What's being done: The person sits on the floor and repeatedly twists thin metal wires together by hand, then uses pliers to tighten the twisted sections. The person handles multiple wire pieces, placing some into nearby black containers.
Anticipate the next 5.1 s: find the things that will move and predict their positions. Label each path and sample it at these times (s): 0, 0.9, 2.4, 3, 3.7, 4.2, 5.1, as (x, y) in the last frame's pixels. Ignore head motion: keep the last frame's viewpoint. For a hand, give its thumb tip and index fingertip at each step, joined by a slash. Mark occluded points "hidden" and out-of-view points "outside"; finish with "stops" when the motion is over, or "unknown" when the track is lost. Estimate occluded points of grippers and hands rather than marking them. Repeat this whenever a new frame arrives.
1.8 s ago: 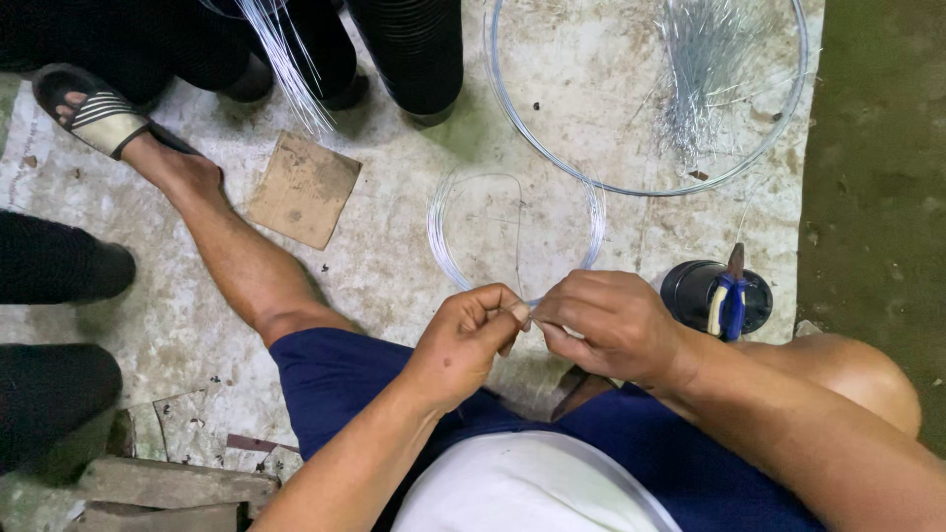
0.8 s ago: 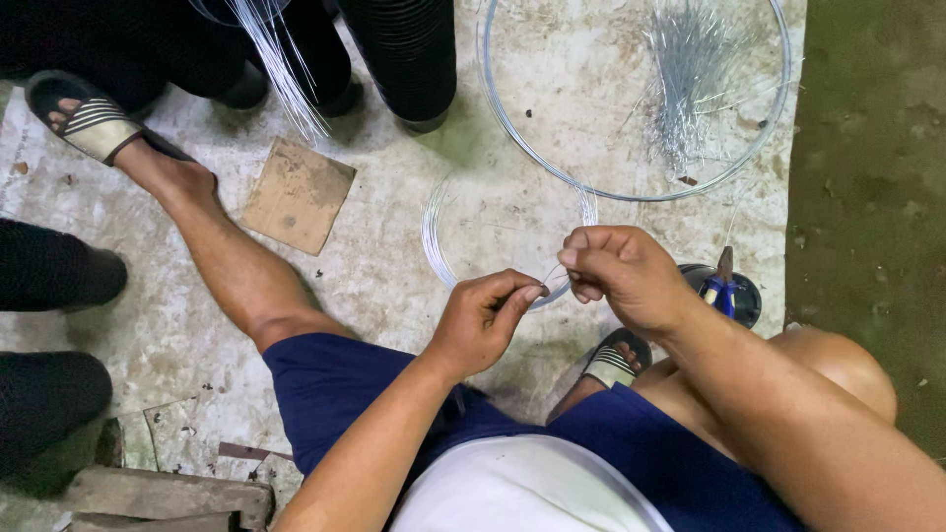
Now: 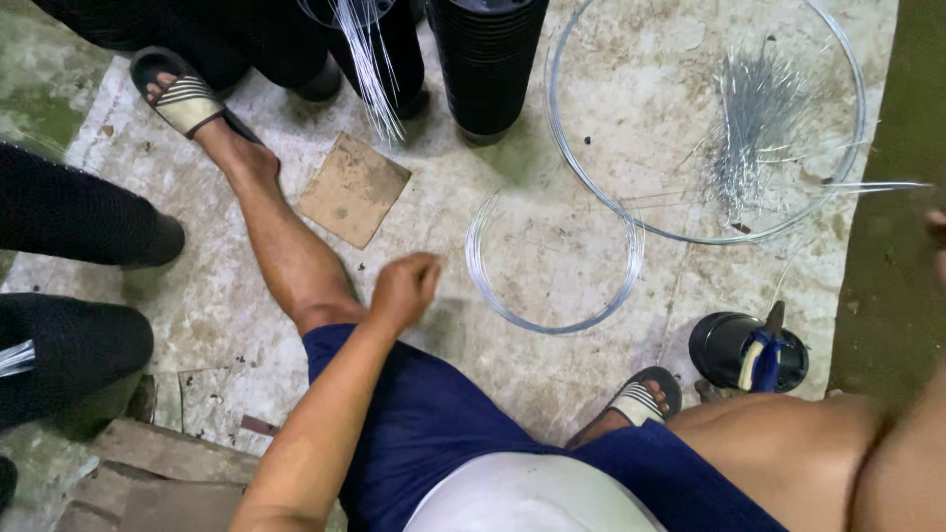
thin twisted wire strands: (665, 197) (650, 216) (601, 283) (603, 277) (598, 279) (591, 291) (593, 299)
left hand: (440, 263)/(440, 259) (380, 206)/(379, 200) (603, 297)/(598, 262) (615, 307)/(609, 259) (587, 297)/(590, 282) (578, 306)/(583, 291) (579, 315)/(583, 303)
right hand: (944, 165)/(937, 195) (706, 216)/(706, 226) (630, 258)/(616, 257) (614, 282)/(613, 264) (625, 267)/(628, 239) (620, 276)/(610, 273) (626, 284)/(624, 285)

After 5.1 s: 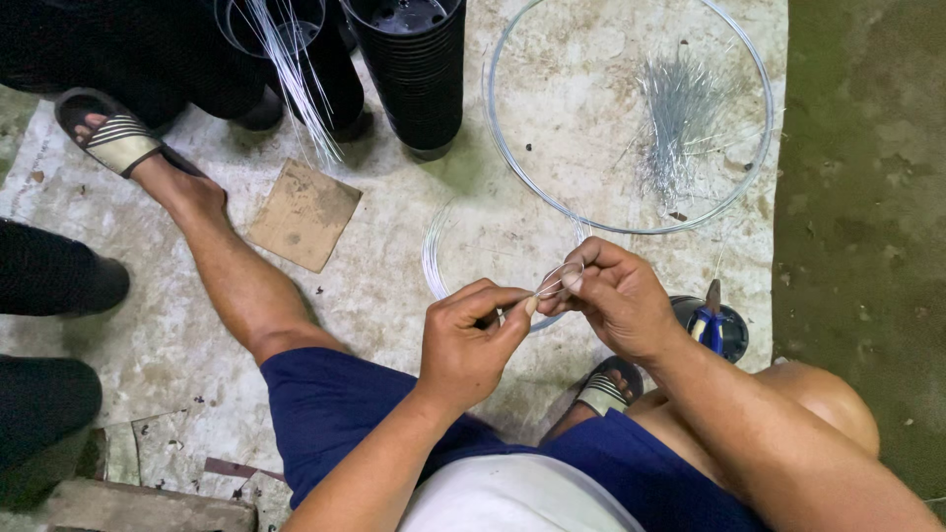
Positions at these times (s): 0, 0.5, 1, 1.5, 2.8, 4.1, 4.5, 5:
thin twisted wire strands: (542, 293) (544, 306) (543, 296) (547, 321) (539, 298) (533, 312) (529, 301) (540, 335)
left hand: (530, 307)/(533, 296) (530, 321)/(535, 316) (533, 304)/(537, 304) (541, 331)/(542, 322) (529, 307)/(528, 302) (526, 317)/(525, 305) (522, 313)/(520, 301) (530, 348)/(532, 339)
right hand: (571, 276)/(570, 277) (571, 302)/(567, 297) (557, 315)/(555, 303) (559, 322)/(553, 308) (551, 319)/(554, 308) (550, 320)/(545, 320) (544, 319)/(545, 306) (554, 336)/(551, 330)

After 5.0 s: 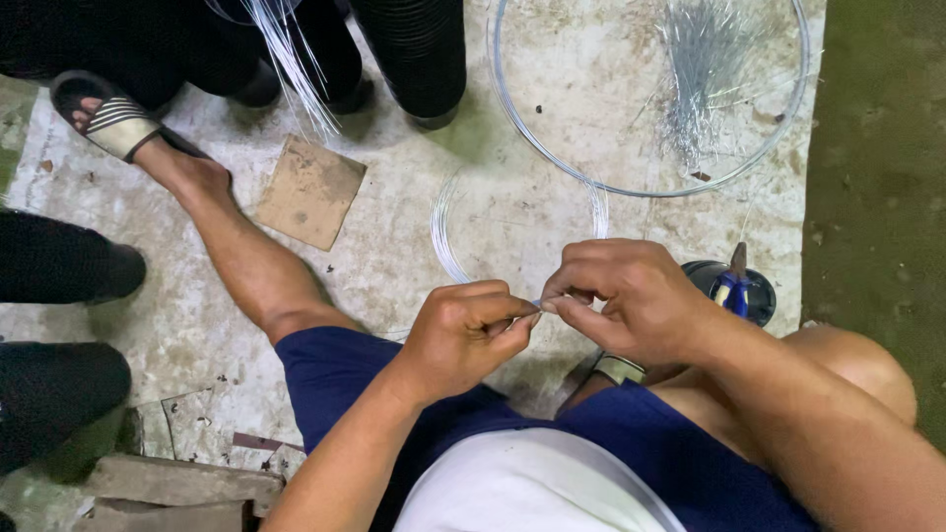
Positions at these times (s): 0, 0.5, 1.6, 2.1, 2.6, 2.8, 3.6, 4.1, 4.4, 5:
thin twisted wire strands: (540, 306) (537, 312) (524, 297) (532, 305) (539, 320) (538, 320) (518, 309) (523, 331) (528, 350) (517, 366)
left hand: (530, 320)/(532, 311) (526, 327)/(526, 321) (512, 306)/(515, 302) (521, 318)/(525, 314) (528, 330)/(526, 324) (524, 338)/(520, 333) (509, 319)/(509, 316) (511, 345)/(505, 338) (512, 365)/(501, 363) (506, 389)/(499, 384)
right hand: (554, 307)/(551, 300) (551, 317)/(549, 321) (536, 305)/(533, 287) (544, 312)/(542, 302) (546, 315)/(546, 324) (544, 314)/(547, 327) (531, 320)/(532, 303) (537, 338)/(538, 326) (546, 358)/(547, 355) (535, 380)/(539, 383)

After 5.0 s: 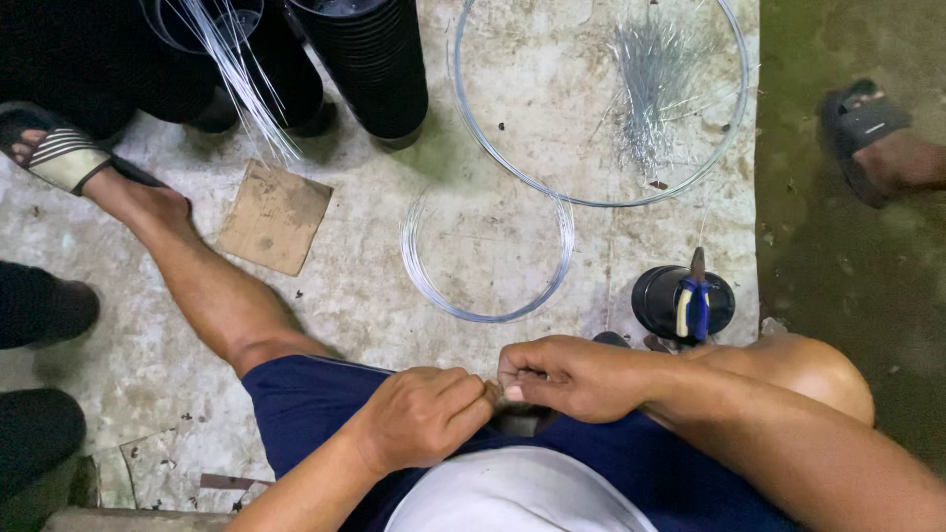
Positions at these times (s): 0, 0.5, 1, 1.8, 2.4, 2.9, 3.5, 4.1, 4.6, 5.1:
thin twisted wire strands: (494, 386) (499, 368) (511, 223) (534, 238) (511, 248) (453, 264) (456, 253) (458, 252) (470, 245) (474, 249)
blue and cream handled pliers: (693, 296) (693, 296) (693, 296) (686, 291) (693, 281) (531, 278) (504, 332) stops
left hand: (484, 410)/(477, 405) (483, 380)/(481, 372) (521, 336)/(509, 299) (518, 313)/(521, 302) (490, 316)/(487, 305) (437, 312)/(436, 306) (436, 319)/(435, 316) (440, 321)/(438, 322) (442, 315)/(450, 323) (436, 316)/(453, 326)
right hand: (512, 399)/(517, 402) (520, 371)/(523, 358) (547, 289)/(542, 291) (655, 273)/(699, 255) (671, 293)/(701, 251) (540, 305)/(540, 273) (502, 358)/(498, 333) (505, 358)/(504, 341) (500, 367)/(496, 358) (497, 366)/(490, 346)

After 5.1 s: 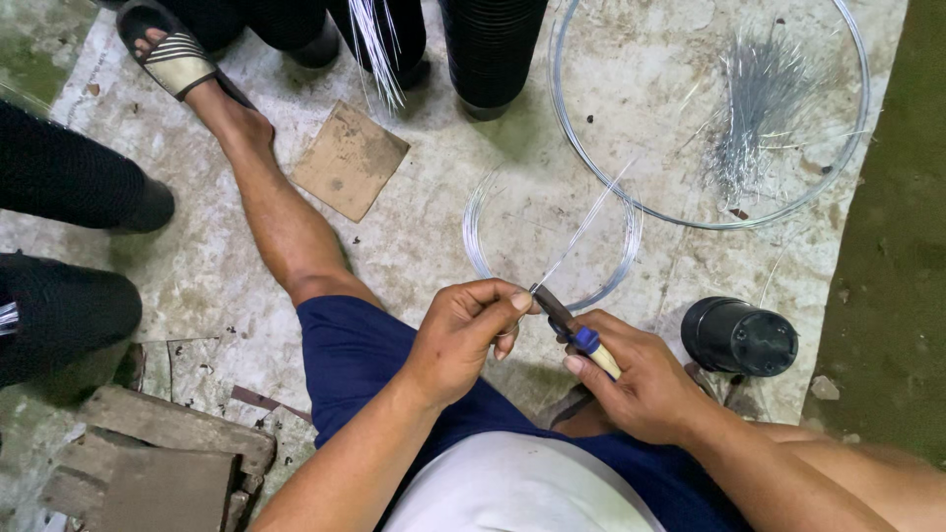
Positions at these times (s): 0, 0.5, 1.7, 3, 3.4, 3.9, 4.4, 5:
left hand: (520, 299)/(533, 312) (523, 297)/(536, 313) (524, 302)/(538, 318) (531, 294)/(525, 281) stops

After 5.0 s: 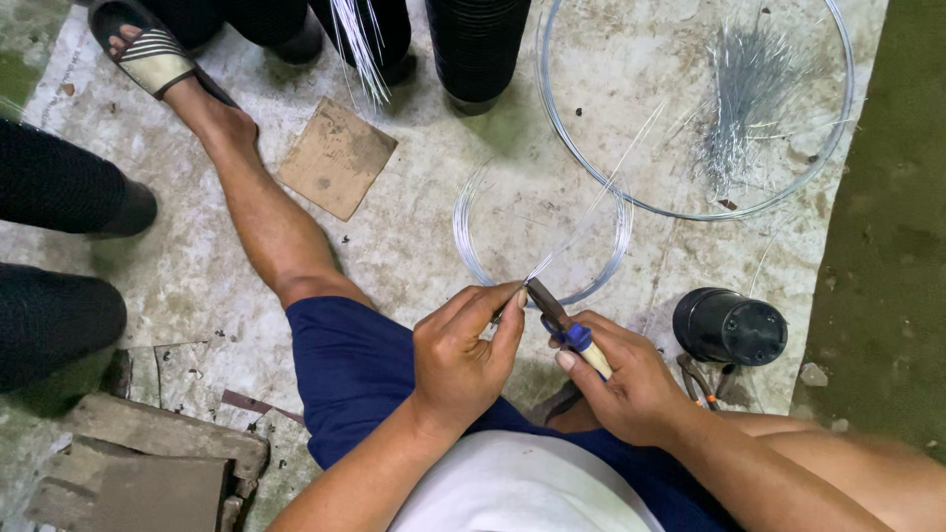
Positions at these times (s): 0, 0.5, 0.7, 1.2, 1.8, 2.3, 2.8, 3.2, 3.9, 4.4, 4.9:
thin twisted wire strands: (571, 236) (569, 237) (569, 238) (558, 249) (566, 242) (566, 238) (567, 236) (567, 237) (551, 235) (552, 239) (551, 243)
left hand: (519, 298)/(518, 284) (519, 298)/(516, 286) (519, 298)/(515, 286) (521, 296)/(517, 284) (517, 293)/(520, 288) (516, 292)/(523, 288) (505, 293)/(519, 298) (511, 302)/(526, 307) (509, 303)/(518, 306) stops

